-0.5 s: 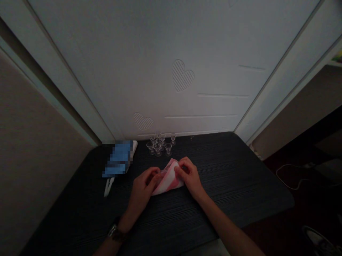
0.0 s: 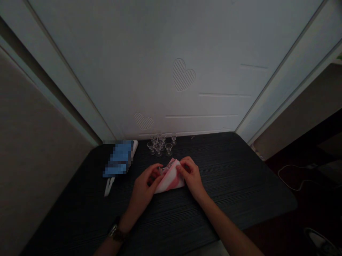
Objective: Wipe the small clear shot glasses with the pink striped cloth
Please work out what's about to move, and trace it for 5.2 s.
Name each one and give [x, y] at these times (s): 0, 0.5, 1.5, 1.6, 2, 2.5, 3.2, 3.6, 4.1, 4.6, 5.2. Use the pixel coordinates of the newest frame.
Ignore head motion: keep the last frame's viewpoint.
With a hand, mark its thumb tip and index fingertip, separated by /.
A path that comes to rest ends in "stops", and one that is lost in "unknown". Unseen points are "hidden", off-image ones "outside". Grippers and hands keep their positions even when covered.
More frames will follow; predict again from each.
left hand: [163, 175]/[163, 167] [161, 175]/[163, 167] [164, 181]/[162, 182] [163, 180]/[163, 185] [160, 175]/[164, 178] [162, 177]/[161, 173] [136, 164]/[124, 151] [133, 165]/[127, 159] [156, 176]/[157, 168] [160, 176]/[162, 170] [152, 169]/[156, 165]

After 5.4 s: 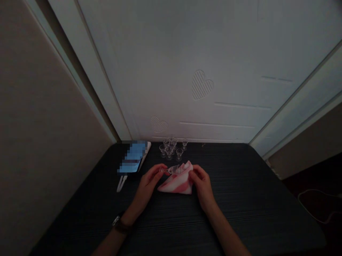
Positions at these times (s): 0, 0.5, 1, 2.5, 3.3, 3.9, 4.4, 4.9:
pink striped cloth: [178, 181] [178, 182] [176, 183] [174, 187] stops
small clear shot glass: [172, 170] [172, 171] [173, 169] [174, 178] stops
left hand: [163, 171]/[167, 167] [165, 174]/[167, 167] [165, 174]/[166, 165] [167, 172]/[172, 173] [167, 175]/[170, 174] [169, 174]/[172, 174] [167, 177]/[171, 168] [169, 178]/[173, 169]
right hand: [191, 172]/[188, 169] [188, 174]/[185, 173] [186, 176]/[182, 176] [185, 181]/[181, 179] [184, 178]/[182, 180] [184, 181]/[180, 180] [183, 179]/[180, 183] [185, 177]/[181, 181]

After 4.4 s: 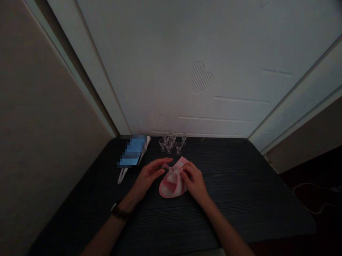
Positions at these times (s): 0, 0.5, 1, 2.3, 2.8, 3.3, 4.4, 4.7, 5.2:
left hand: [166, 170]/[170, 161] [168, 171]/[172, 162] [169, 169]/[172, 169] [171, 175]/[173, 170] [171, 170]/[174, 172] [171, 173]/[174, 170] [171, 175]/[169, 175] stops

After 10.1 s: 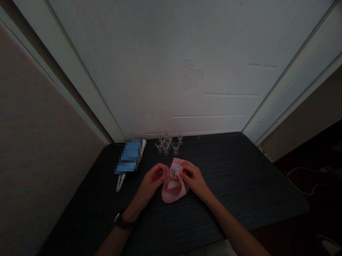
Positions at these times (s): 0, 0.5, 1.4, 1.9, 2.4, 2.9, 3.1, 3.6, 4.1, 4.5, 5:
small clear shot glass: [171, 173] [170, 173] [166, 173] [163, 172] [162, 173] [165, 175] stops
left hand: [169, 175]/[168, 173] [170, 175]/[168, 172] [166, 173]/[167, 170] [164, 171]/[163, 166] [163, 171]/[162, 169] [169, 177]/[163, 176] [169, 176]/[164, 175] [169, 175]/[163, 175] [170, 177]/[165, 176] [170, 178]/[165, 175] [166, 174]/[167, 170]
right hand: [179, 173]/[177, 175] [179, 173]/[176, 175] [177, 174]/[176, 173] [176, 176]/[173, 175] [177, 175]/[175, 174] [177, 176]/[173, 176] [178, 173]/[173, 177] [175, 177]/[175, 179] [171, 182]/[172, 179] [172, 183]/[172, 180] [174, 179]/[172, 177]

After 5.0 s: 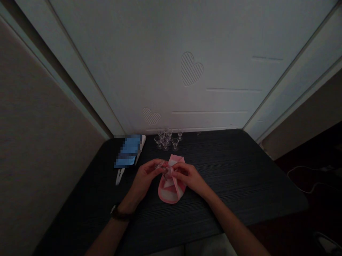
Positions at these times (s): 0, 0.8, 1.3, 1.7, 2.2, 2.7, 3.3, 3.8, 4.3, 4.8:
small clear shot glass: [165, 171] [166, 167] [167, 168] [168, 168] [169, 166] [166, 164] [168, 166] [169, 168] [170, 165] [170, 164]
left hand: [165, 169]/[165, 165] [167, 169]/[165, 167] [168, 168]/[167, 167] [170, 171]/[169, 166] [167, 168]/[167, 167] [165, 165]/[165, 162] [170, 169]/[170, 164] [171, 170]/[169, 171] [171, 169]/[168, 161] [168, 168]/[166, 162]
right hand: [172, 174]/[170, 172] [172, 174]/[174, 166] [174, 171]/[175, 164] [175, 171]/[176, 160] [175, 170]/[176, 163] [179, 167]/[175, 165] [178, 167]/[177, 166] [177, 168]/[178, 167] [180, 164]/[180, 165] [181, 163]/[181, 164]

